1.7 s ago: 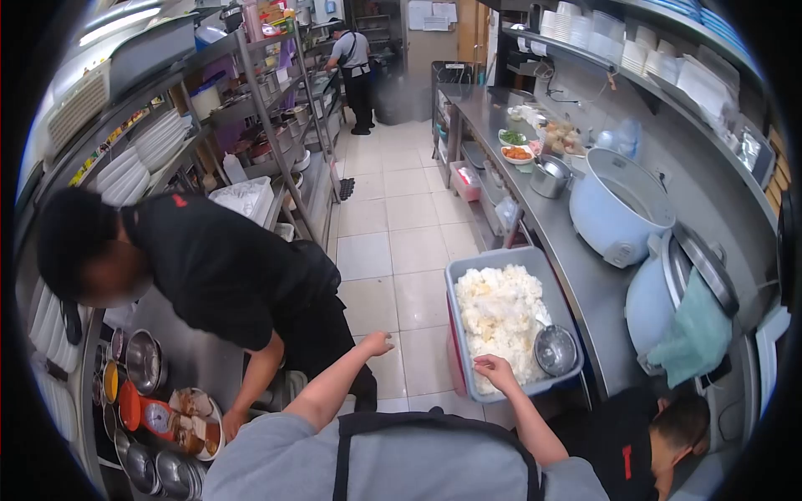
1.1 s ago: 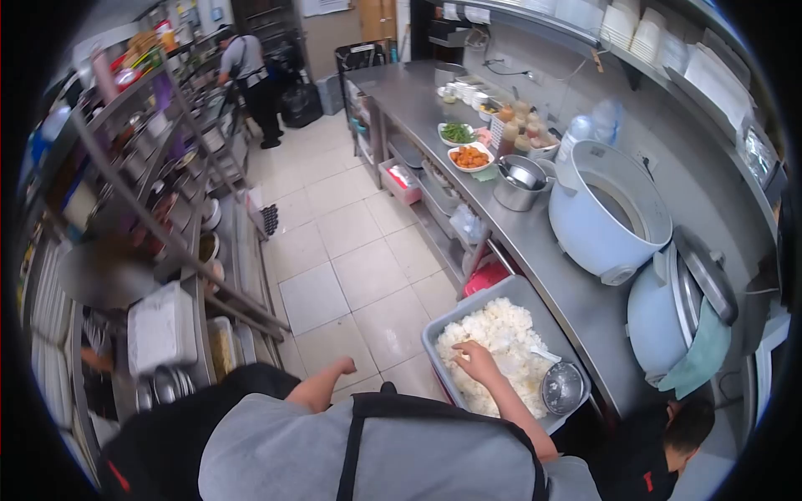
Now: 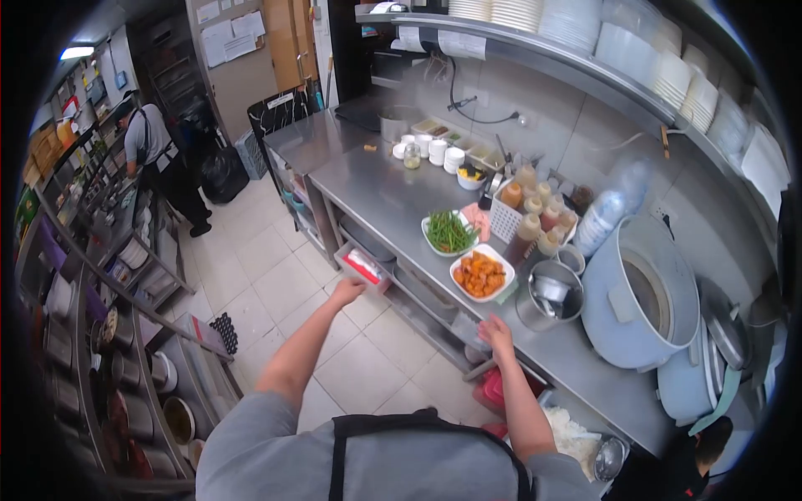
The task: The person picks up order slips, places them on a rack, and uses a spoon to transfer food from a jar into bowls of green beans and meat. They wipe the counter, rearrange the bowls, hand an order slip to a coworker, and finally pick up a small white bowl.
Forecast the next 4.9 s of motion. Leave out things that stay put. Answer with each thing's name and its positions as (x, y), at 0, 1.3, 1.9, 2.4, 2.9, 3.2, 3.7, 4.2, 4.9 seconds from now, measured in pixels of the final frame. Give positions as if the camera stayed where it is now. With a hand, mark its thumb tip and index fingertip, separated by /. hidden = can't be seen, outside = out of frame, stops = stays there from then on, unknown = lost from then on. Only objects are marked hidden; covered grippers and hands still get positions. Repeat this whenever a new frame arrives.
white bowl of green beans: (449, 233) (386, 174) stops
white bowl of orange glazed meat: (481, 274) (426, 207) (422, 189) stops
white printed order slip: hidden (400, 44) (400, 44) (386, 47) (380, 120) (465, 70) (484, 47) hidden hidden
white printed order slip: hidden hidden hidden (385, 34) (373, 101) (369, 101) (401, 127) (422, 265) hidden
left hand: (365, 283)/(364, 282) (367, 175)/(372, 174) (378, 51)/(373, 44) (379, 50)/(375, 41) (376, 103)/(385, 97) (375, 106)/(377, 93) (405, 137)/(410, 125) (425, 240)/(436, 237) (373, 364)/(380, 362)
right hand: (487, 320)/(489, 312) (430, 218)/(436, 215) (433, 190)/(443, 192) (400, 134)/(412, 127) (387, 120)/(384, 117) (474, 75)/(475, 70) (451, 101)/(458, 94) (435, 271)/(439, 262) unknown

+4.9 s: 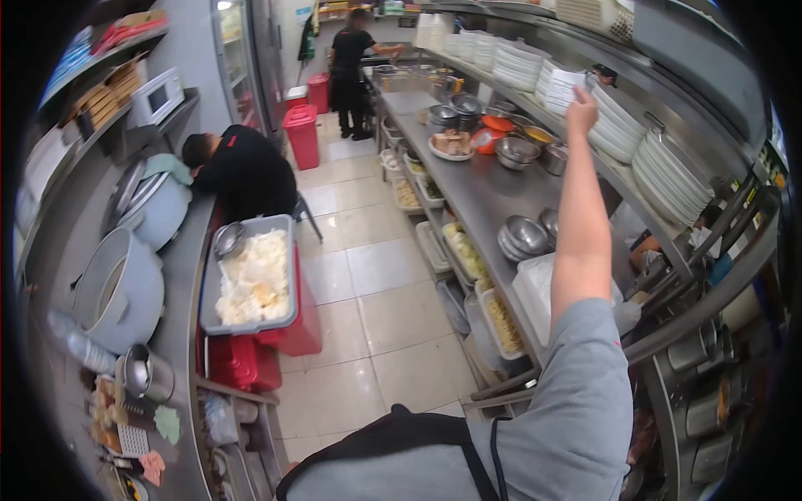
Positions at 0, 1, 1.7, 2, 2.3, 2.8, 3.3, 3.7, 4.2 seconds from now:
small metal tongs: hidden hidden hidden hidden (138, 394) (121, 392) hidden hidden hidden
left hand: (308, 465)/(303, 463) (294, 439)/(287, 439) outside outside outside outside outside unknown
right hand: (575, 96)/(573, 83) (458, 57)/(467, 46) (149, 410)/(142, 407) (130, 381)/(128, 378) (138, 402)/(140, 390) (117, 385)/(113, 378) unknown

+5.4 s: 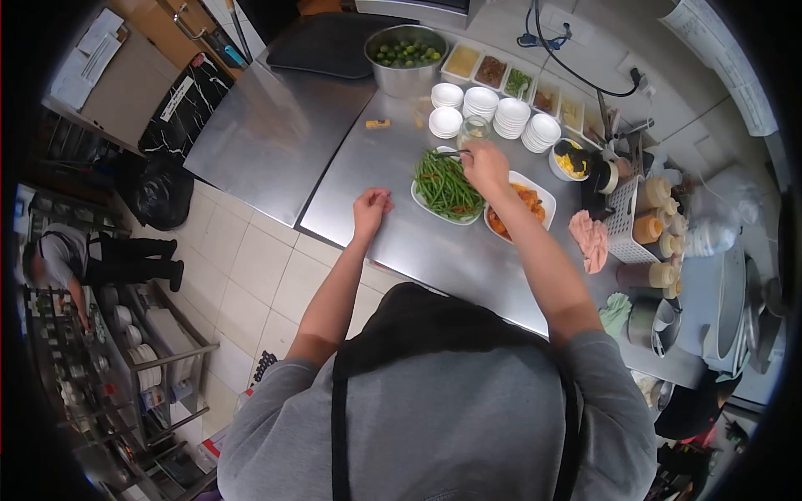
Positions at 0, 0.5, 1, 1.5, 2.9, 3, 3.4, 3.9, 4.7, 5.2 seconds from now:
small metal tongs: (452, 153) (485, 144) (440, 146) (486, 130) (479, 147) (478, 165) (458, 158) (455, 159) (476, 135) (586, 214)
right hand: (465, 153)/(467, 148) (496, 144)/(496, 137) (454, 144)/(456, 140) (502, 129)/(505, 123) (494, 145)/(496, 140) (491, 156)/(494, 153) (473, 149)/(474, 144) (469, 151)/(472, 148) (492, 136)/(491, 131) (594, 211)/(596, 210)

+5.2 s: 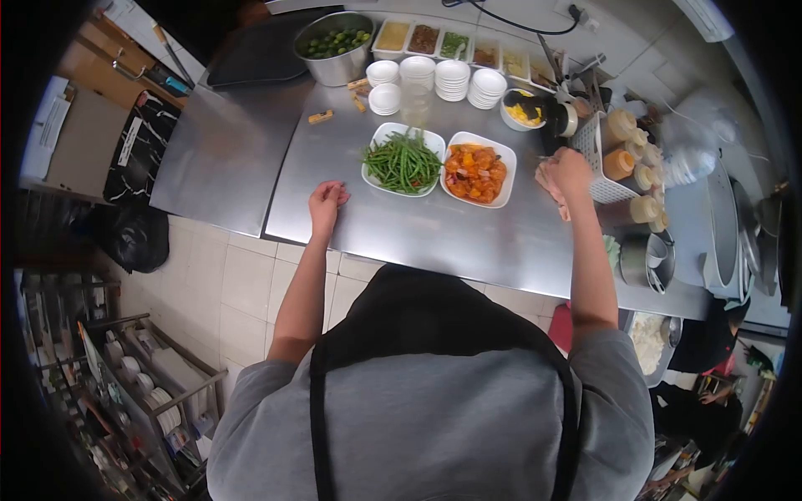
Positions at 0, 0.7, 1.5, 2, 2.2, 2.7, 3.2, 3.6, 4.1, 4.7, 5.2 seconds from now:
small metal tongs: (548, 159) (516, 133) (382, 147) (393, 137) (419, 129) (451, 128) (434, 119) (433, 133) (418, 110) (413, 119) (436, 132)
right hand: (555, 155)/(558, 153) (543, 133)/(545, 130) (395, 141)/(393, 133) (405, 137)/(403, 129) (429, 130)/(428, 124) (464, 125)/(471, 121) (456, 124)/(455, 118) (448, 133)/(446, 123) (443, 111)/(434, 104) (440, 119)/(429, 114) (451, 135)/(452, 124)

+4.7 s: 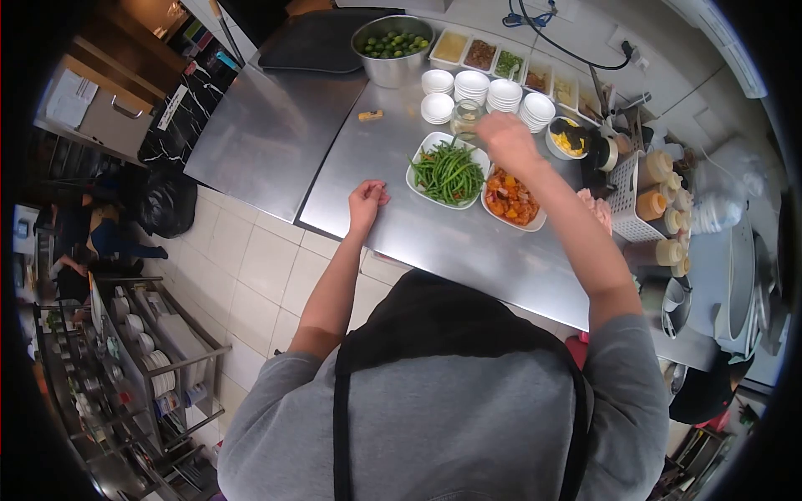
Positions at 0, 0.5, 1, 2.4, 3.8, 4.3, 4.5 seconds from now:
small metal tongs: (466, 133) (486, 149) (431, 152) (482, 189) (632, 206) (694, 317) (680, 298)
left hand: (379, 183)/(384, 181) (379, 182)/(384, 181) (379, 183)/(383, 181) (391, 184)/(394, 183) (399, 174)/(403, 174) (409, 168)/(408, 166) (412, 172)/(407, 168)
right hand: (492, 137)/(482, 130) (500, 154)/(502, 144) (443, 151)/(447, 146) (500, 188)/(502, 181) (639, 222)/(647, 217) (695, 330)/(698, 333) (686, 308)/(689, 310)

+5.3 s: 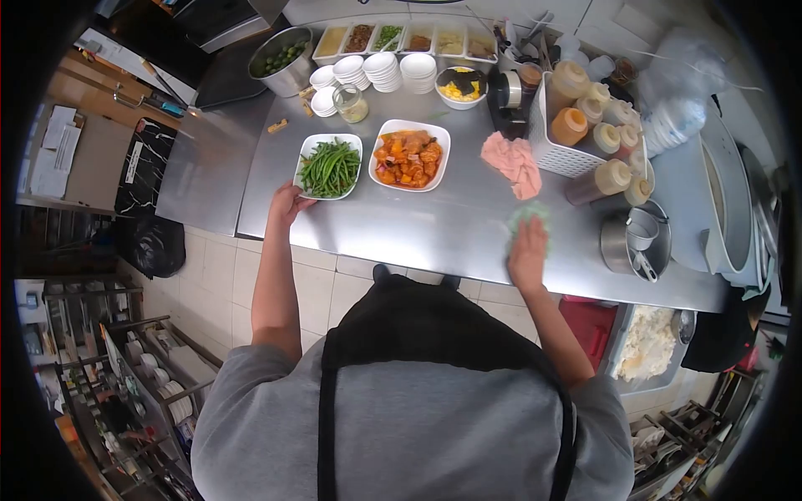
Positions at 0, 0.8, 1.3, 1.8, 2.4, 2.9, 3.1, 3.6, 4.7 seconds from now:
white bowl of green beans: (328, 168) (266, 194) (234, 186) (292, 157) stops
white bowl of orange glazed meat: (410, 155) (410, 155) (410, 155) (410, 155) (410, 155) (413, 157) (402, 179) (397, 189) (401, 189)
light green cloth: (529, 223) (371, 192) (264, 221) (523, 236) (517, 206) (498, 177) (479, 166) (433, 161) (433, 152)
left hand: (301, 186)/(306, 176) (247, 215)/(252, 204) (217, 208)/(223, 197) (269, 173)/(276, 164) (347, 183)/(351, 176) (376, 162)/(380, 152) (367, 163)/(373, 152) stops
right hand: (518, 239)/(524, 218) (365, 208)/(363, 183) (263, 227)/(254, 216) (515, 247)/(520, 227) (525, 201)/(524, 193) (498, 163)/(511, 164) (469, 140)/(477, 141) (394, 146)/(393, 144) (396, 152)/(397, 145)

